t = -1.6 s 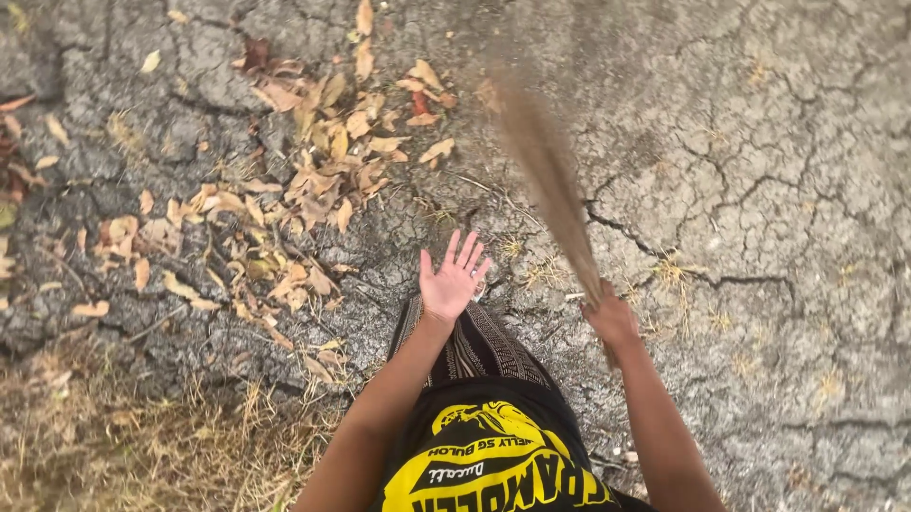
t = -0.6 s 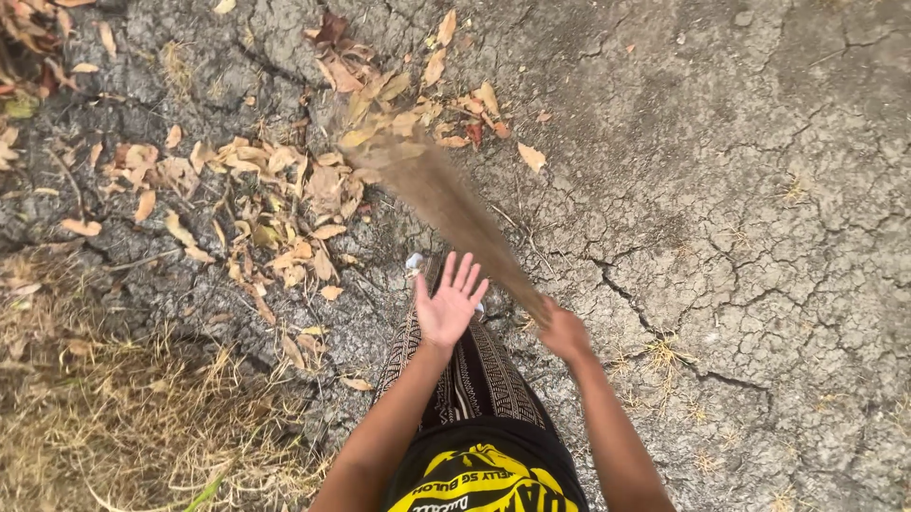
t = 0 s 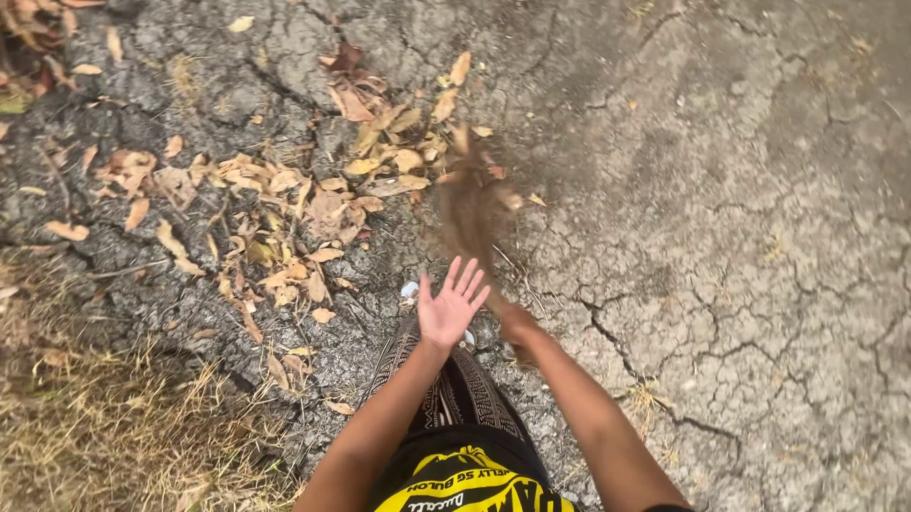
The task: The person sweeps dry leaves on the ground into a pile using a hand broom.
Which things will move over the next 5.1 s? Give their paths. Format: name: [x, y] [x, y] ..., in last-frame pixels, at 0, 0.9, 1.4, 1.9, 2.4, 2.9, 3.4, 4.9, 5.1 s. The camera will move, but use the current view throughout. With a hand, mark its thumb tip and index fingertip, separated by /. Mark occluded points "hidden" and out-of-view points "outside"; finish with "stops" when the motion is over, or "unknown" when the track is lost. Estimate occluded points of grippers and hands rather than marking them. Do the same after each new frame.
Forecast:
straw hand broom: [477, 245] [554, 260] [530, 295] [581, 285] [492, 287] [591, 303] [559, 281] [370, 267] [401, 261]
pile of dry leaves: [292, 199] [280, 210] [280, 210] [280, 210] [280, 210] [280, 210] [280, 210] [226, 283] [218, 282]
left hand: [420, 272]/[459, 256] [452, 267]/[492, 252] [471, 301]/[510, 282] [454, 332]/[487, 304] [444, 328]/[481, 306] [477, 329]/[515, 312] [497, 302]/[534, 283] [267, 392]/[288, 347] [271, 386]/[292, 340]
right hand: [508, 335]/[493, 304] [570, 368]/[586, 334] [596, 394]/[596, 350] [570, 366]/[580, 357] [541, 383]/[541, 335] [582, 397]/[603, 364] [599, 392]/[607, 344] [407, 369]/[411, 337] [445, 351]/[445, 322]

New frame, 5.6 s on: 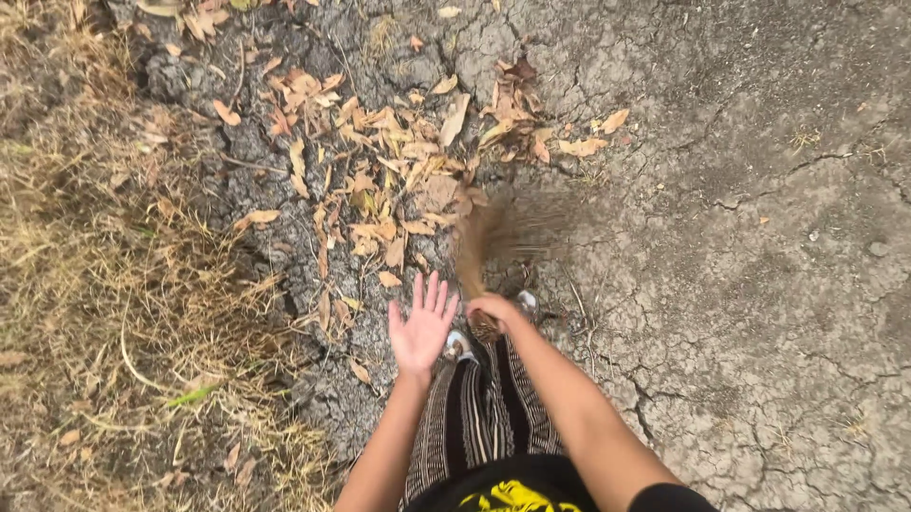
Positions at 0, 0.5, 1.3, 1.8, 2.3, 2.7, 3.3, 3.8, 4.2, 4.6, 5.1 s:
straw hand broom: [481, 253] [465, 211] [578, 181] [537, 174] [633, 190] [451, 193] [663, 213] [564, 205] [660, 173] [513, 184] [548, 138]
pile of dry leaves: [387, 164] [393, 132] [420, 94] [436, 79] [412, 68] [383, 104] [364, 144] [364, 144] [364, 144] [364, 144] [363, 123]
left hand: [391, 300]/[420, 272] [435, 251]/[469, 230] [534, 182]/[570, 169] [547, 166]/[586, 157] [527, 158]/[564, 151] [488, 156]/[525, 146] [553, 171]/[592, 173] [499, 164]/[536, 159] [487, 159]/[525, 151] [464, 156]/[501, 145] [502, 135]/[542, 126]
right hand: [466, 310]/[468, 308] [534, 320]/[530, 286] [613, 268]/[605, 249] [638, 299]/[622, 259] [624, 266]/[625, 263] [552, 255]/[529, 234] [639, 285]/[661, 277] [573, 277]/[578, 268] [649, 262]/[665, 244] [555, 265]/[551, 238] [637, 242]/[619, 215]

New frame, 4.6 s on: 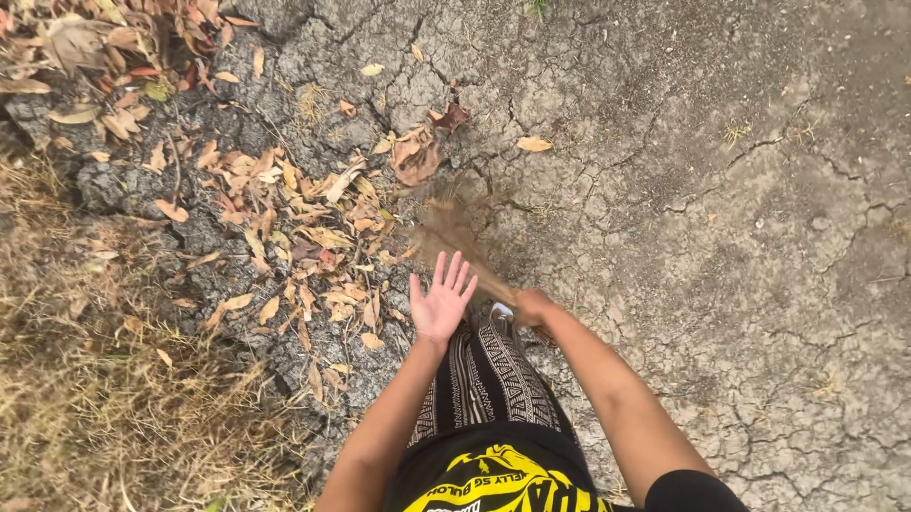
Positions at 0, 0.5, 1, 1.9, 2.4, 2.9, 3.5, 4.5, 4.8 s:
straw hand broom: [467, 253] [489, 219] [587, 197] [580, 160] [548, 93] [423, 167] [445, 79] [383, 73] [489, 48]
pile of dry leaves: [306, 228] [309, 221] [319, 199] [319, 199] [319, 199] [294, 209] stops
left hand: [411, 272]/[444, 250] [442, 245]/[478, 227] [487, 185]/[523, 172] [501, 146]/[532, 126] [454, 152]/[484, 125] [395, 174]/[417, 142] [357, 155]/[381, 125] [342, 125]/[368, 94] [343, 91]/[369, 59]
right hand: [522, 326]/[514, 297] [589, 309]/[569, 281] [620, 264]/[624, 240] [630, 210]/[630, 200] [633, 161]/[630, 131] [489, 215]/[472, 192] [509, 160]/[509, 131] [476, 140]/[463, 110] [479, 122]/[488, 122]

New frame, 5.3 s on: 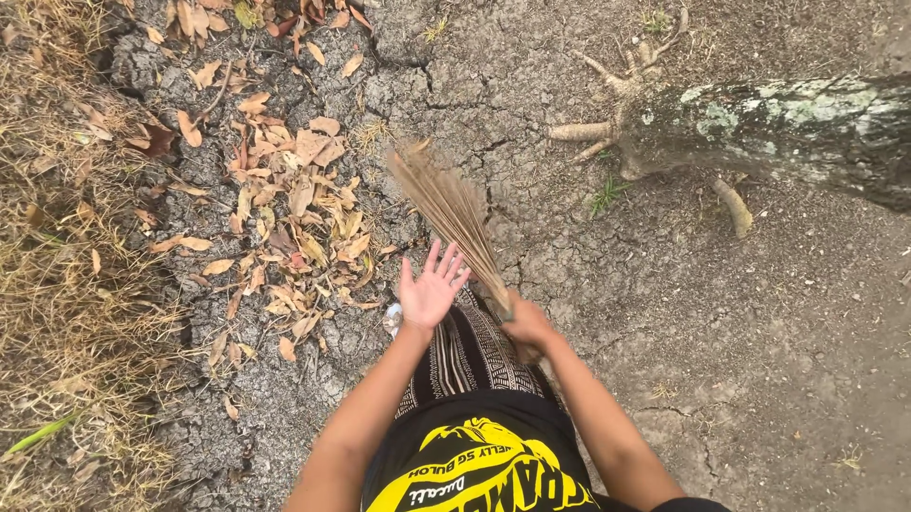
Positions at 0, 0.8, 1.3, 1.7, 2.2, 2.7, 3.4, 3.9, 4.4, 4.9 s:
straw hand broom: [467, 242] [375, 231] [425, 109] [388, 148] [346, 73] [324, 99] [271, 149] [351, 296] [451, 346] [414, 235]
left hand: [403, 256]/[439, 240] [343, 278]/[368, 244] [314, 234]/[339, 198] [273, 194]/[297, 160] [254, 152]/[287, 121] [235, 190]/[248, 150] [305, 264]/[284, 232] [368, 340]/[333, 318] [440, 374]/[404, 359] [435, 367]/[399, 349]
right hand: [505, 324]/[507, 295] [426, 286]/[420, 268] [463, 217]/[464, 184] [401, 206]/[405, 205] [398, 166]/[396, 144] [342, 121]/[346, 124] [329, 161]/[339, 165] [403, 237]/[412, 231] [479, 283]/[489, 278] [433, 212]/[437, 208]

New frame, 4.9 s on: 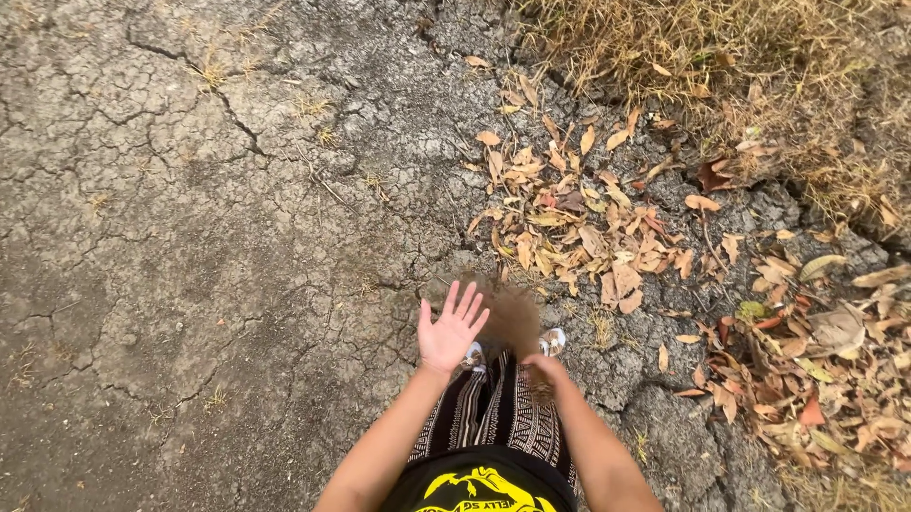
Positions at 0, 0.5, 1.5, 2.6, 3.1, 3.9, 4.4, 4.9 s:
straw hand broom: [515, 330] [587, 290] [533, 273] [561, 254] [533, 247] [555, 279] [513, 302] [581, 292]
pile of dry leaves: [576, 220] [576, 221] [581, 213] [610, 212] [618, 208] [625, 220] [636, 225] [636, 225]
left hand: [423, 298]/[458, 281] [436, 300]/[471, 285] [433, 251]/[467, 236] [449, 211]/[480, 205] [439, 222]/[474, 217] [444, 243]/[478, 240] [452, 251]/[487, 247] [476, 285]/[508, 271]
right hand: [523, 361]/[523, 364] [527, 342]/[531, 346] [520, 310]/[522, 313] [541, 285]/[542, 289] [475, 303]/[476, 304] [487, 332]/[500, 330] [517, 334]/[517, 336] [562, 365]/[565, 363]

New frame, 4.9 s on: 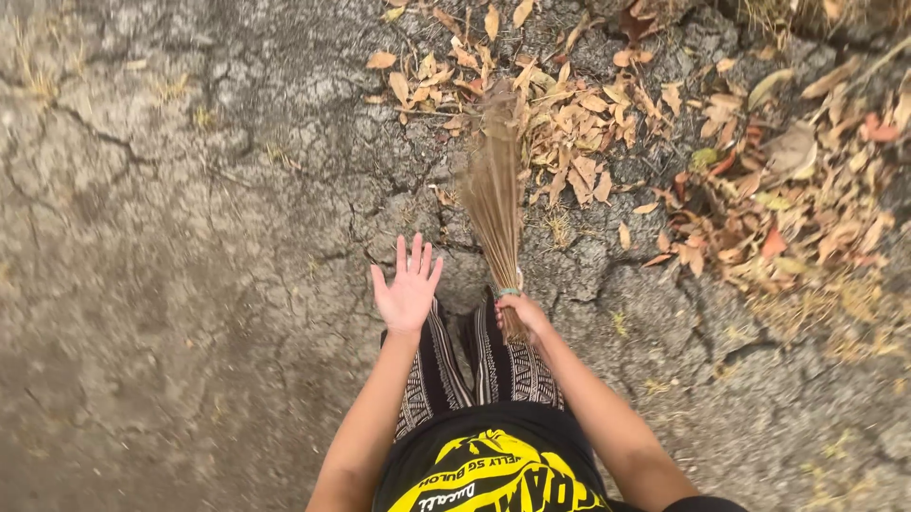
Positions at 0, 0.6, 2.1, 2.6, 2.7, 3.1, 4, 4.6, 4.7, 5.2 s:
straw hand broom: [498, 220] [512, 256] [418, 184] [408, 225] [432, 198] [379, 130] [442, 96] [307, 46] [299, 53] [424, 49]
pile of dry leaves: [548, 117] [548, 117] [517, 110] [495, 105] [495, 105] [465, 83] [483, 37] outside outside outside
left hand: [371, 263]/[401, 236] [389, 315]/[412, 282] [363, 307]/[384, 273] [261, 285]/[277, 247] [257, 274]/[274, 238] [231, 239]/[249, 203] [233, 115]/[261, 84] [198, 38]/[227, 8] [217, 32]/[254, 12] outside
right hand: [498, 301]/[501, 297] [529, 272]/[532, 271] [468, 276]/[462, 263] [436, 258]/[438, 259] [437, 240]/[439, 241] [370, 225]/[383, 216] [409, 124]/[413, 125] [307, 124]/[309, 126] [318, 109]/[319, 111] [351, 82]/[358, 83]

